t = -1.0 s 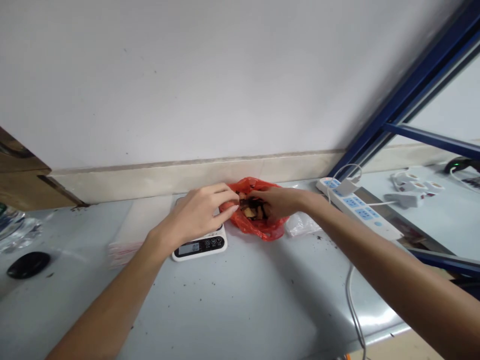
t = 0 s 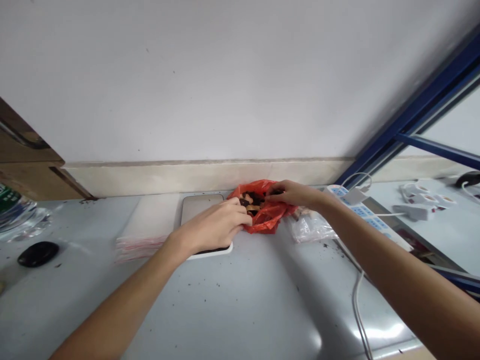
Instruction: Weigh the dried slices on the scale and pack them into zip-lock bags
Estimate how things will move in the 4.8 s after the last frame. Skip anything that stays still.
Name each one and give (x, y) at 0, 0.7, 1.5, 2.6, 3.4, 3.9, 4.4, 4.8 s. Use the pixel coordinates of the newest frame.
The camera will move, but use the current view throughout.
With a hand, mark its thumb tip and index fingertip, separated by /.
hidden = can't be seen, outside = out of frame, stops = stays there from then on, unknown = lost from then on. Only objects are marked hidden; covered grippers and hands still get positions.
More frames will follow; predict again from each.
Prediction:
red plastic bag: (259, 207) (260, 209) (241, 214) stops
handful of dried slices: hidden (268, 204) (205, 193) (193, 210) (186, 214) stops
left hand: (239, 223)/(245, 240) (235, 234)/(242, 241) (181, 206)/(187, 195) (188, 220)/(193, 204) (174, 211)/(178, 197) (179, 213)/(182, 198) (173, 211)/(178, 196) (175, 212)/(179, 197)
right hand: (263, 199)/(266, 204) (267, 213)/(259, 212) (217, 202)/(208, 193) (208, 200)/(202, 197) (217, 193)/(212, 191) (210, 192)/(207, 195) (225, 194)/(220, 193) (219, 195)/(218, 189)

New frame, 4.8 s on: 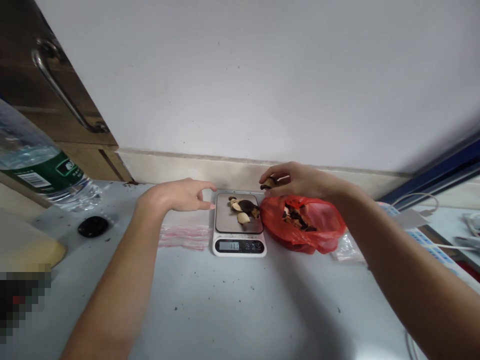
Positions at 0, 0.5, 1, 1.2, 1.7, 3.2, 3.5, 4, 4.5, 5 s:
clear zip-lock bag: hidden hidden hidden (207, 185) (219, 183) (231, 182) (228, 178) (218, 191) (222, 203) (224, 206)
left hand: (215, 206)/(215, 191) (204, 223)/(207, 205) (195, 201)/(204, 197) (208, 182)/(205, 173) (224, 169)/(213, 160) (251, 215)/(238, 156) (243, 197)/(230, 161) (230, 211)/(224, 179) (230, 225)/(227, 199) (230, 228)/(225, 205)
right hand: (263, 195)/(258, 188) (296, 211)/(289, 206) (243, 194)/(232, 188) (217, 199)/(207, 196) (228, 180)/(229, 177) (245, 182)/(251, 181) (240, 175)/(252, 181) (247, 215)/(238, 211) (250, 212)/(246, 217) (247, 211)/(242, 214)

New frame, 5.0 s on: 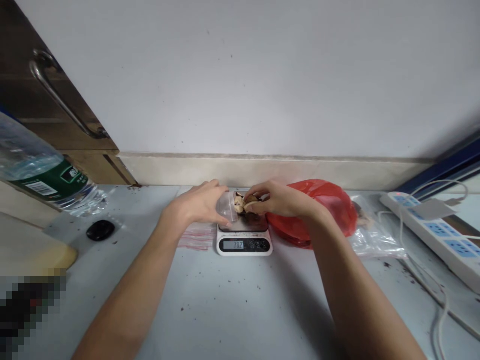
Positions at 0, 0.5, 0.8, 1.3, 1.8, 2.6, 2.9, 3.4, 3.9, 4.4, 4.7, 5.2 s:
handful of dried slices: (245, 204) (244, 184) (245, 196) (248, 221) (238, 217) (240, 209) (299, 194) (365, 208) stops
clear zip-lock bag: (227, 205) (230, 191) (232, 181) (253, 207) (240, 203) (248, 195) (334, 178) (380, 226) stops
handful of dried slices: hidden hidden hidden hidden hidden hidden hidden hidden hidden hidden (302, 212) (327, 194)
left hand: (233, 227)/(227, 204) (247, 211)/(241, 184) (249, 199)/(246, 166) (239, 175)/(235, 178) (237, 175)/(238, 184) (243, 169)/(241, 178) (300, 172)/(309, 167) (294, 206)/(289, 210) (287, 206)/(288, 210) (281, 205)/(281, 210) (276, 203)/(277, 207) (261, 198)/(261, 199)
right hand: (250, 209)/(245, 212) (237, 194)/(229, 181) (254, 178)/(238, 171) (248, 185)/(255, 181) (242, 178)/(247, 187) (264, 195)/(267, 187) (322, 174)/(303, 183) (375, 223)/(359, 202) (297, 223)/(283, 200) (295, 229)/(274, 202) (305, 224)/(281, 206) (311, 201)/(310, 206)

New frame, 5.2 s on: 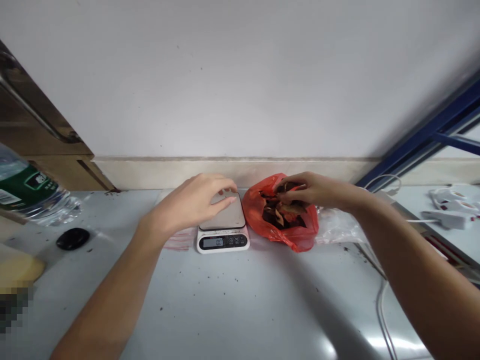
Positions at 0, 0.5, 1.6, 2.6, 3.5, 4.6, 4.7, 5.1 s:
handful of dried slices: (287, 190) (210, 195) (215, 206) (211, 210) stops
clear zip-lock bag: hidden hidden hidden hidden (178, 180) (184, 186) stops
left hand: (233, 196)/(235, 198) (186, 209)/(191, 199) (194, 216)/(188, 216) (169, 233)/(178, 223) (178, 180)/(174, 178) (185, 186)/(181, 185) stops
right hand: (278, 198)/(279, 202) (214, 204)/(213, 207) (225, 194)/(222, 199) (235, 193)/(231, 194) (279, 206)/(279, 208) (226, 201)/(224, 205) (230, 198)/(228, 200) (246, 189)/(243, 183)

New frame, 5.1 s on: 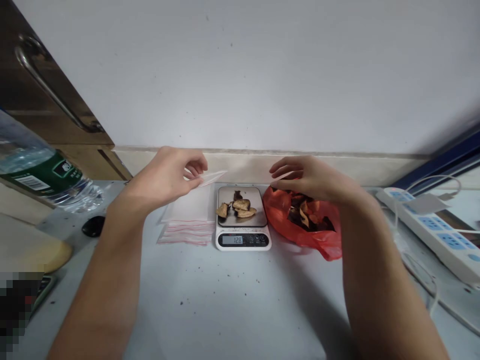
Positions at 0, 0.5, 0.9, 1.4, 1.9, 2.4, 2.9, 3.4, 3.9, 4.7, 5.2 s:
handful of dried slices: (238, 207) (238, 207) (238, 207) (238, 207) (238, 207) (238, 207) (245, 198) (236, 183) (214, 185) (172, 216) (182, 215)
clear zip-lock bag: (205, 180) (206, 180) (208, 180) (218, 179) (233, 190) (203, 184) (212, 193) (213, 188) (212, 185) (194, 194) (203, 190)
left hand: (208, 178)/(203, 176) (208, 179)/(203, 176) (211, 179)/(202, 178) (217, 173)/(208, 174) (242, 220)/(238, 148) (214, 201)/(209, 167) (219, 216)/(218, 179) (230, 211)/(233, 182) (225, 207)/(222, 174) (205, 208)/(207, 181) (210, 206)/(219, 174)
right hand: (271, 184)/(267, 178) (297, 189)/(287, 183) (289, 187)/(279, 183) (222, 180)/(218, 193) (222, 182)/(230, 182) (238, 215)/(230, 193) (248, 201)/(245, 207) (223, 191)/(222, 182) (227, 174)/(230, 166) (225, 200)/(220, 189) (234, 189)/(213, 173)

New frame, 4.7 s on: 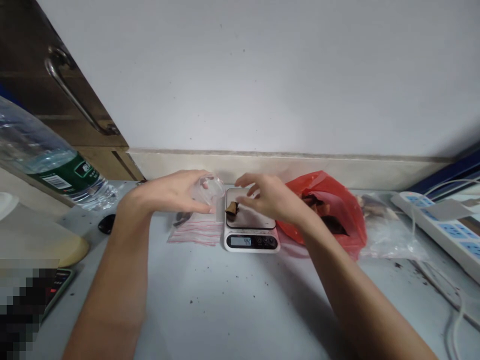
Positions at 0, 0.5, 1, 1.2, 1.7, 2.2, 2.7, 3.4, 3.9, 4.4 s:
handful of dried slices: (185, 215) (194, 215) (244, 214) (244, 211) (238, 215) (237, 199) (278, 205) (395, 197) (395, 197) hidden
clear zip-lock bag: (204, 194) (214, 190) (245, 195) (246, 195) (247, 202) (245, 184) (297, 192) (417, 221) stops
left hand: (215, 209)/(216, 182) (221, 207)/(228, 175) (227, 169)/(227, 174) (233, 169)/(224, 183) (247, 174)/(245, 188) (222, 160)/(217, 176) (294, 164)/(286, 171) (314, 193)/(307, 193) (300, 193)/(298, 194) (285, 189)/(282, 191)
right hand: (234, 201)/(229, 190) (244, 190)/(224, 174) (249, 180)/(265, 179) (252, 184)/(259, 180) (251, 178)/(257, 188) (265, 172)/(275, 183) (291, 209)/(269, 177) (377, 216)/(358, 191) (309, 216)/(293, 196) (323, 203)/(315, 210)

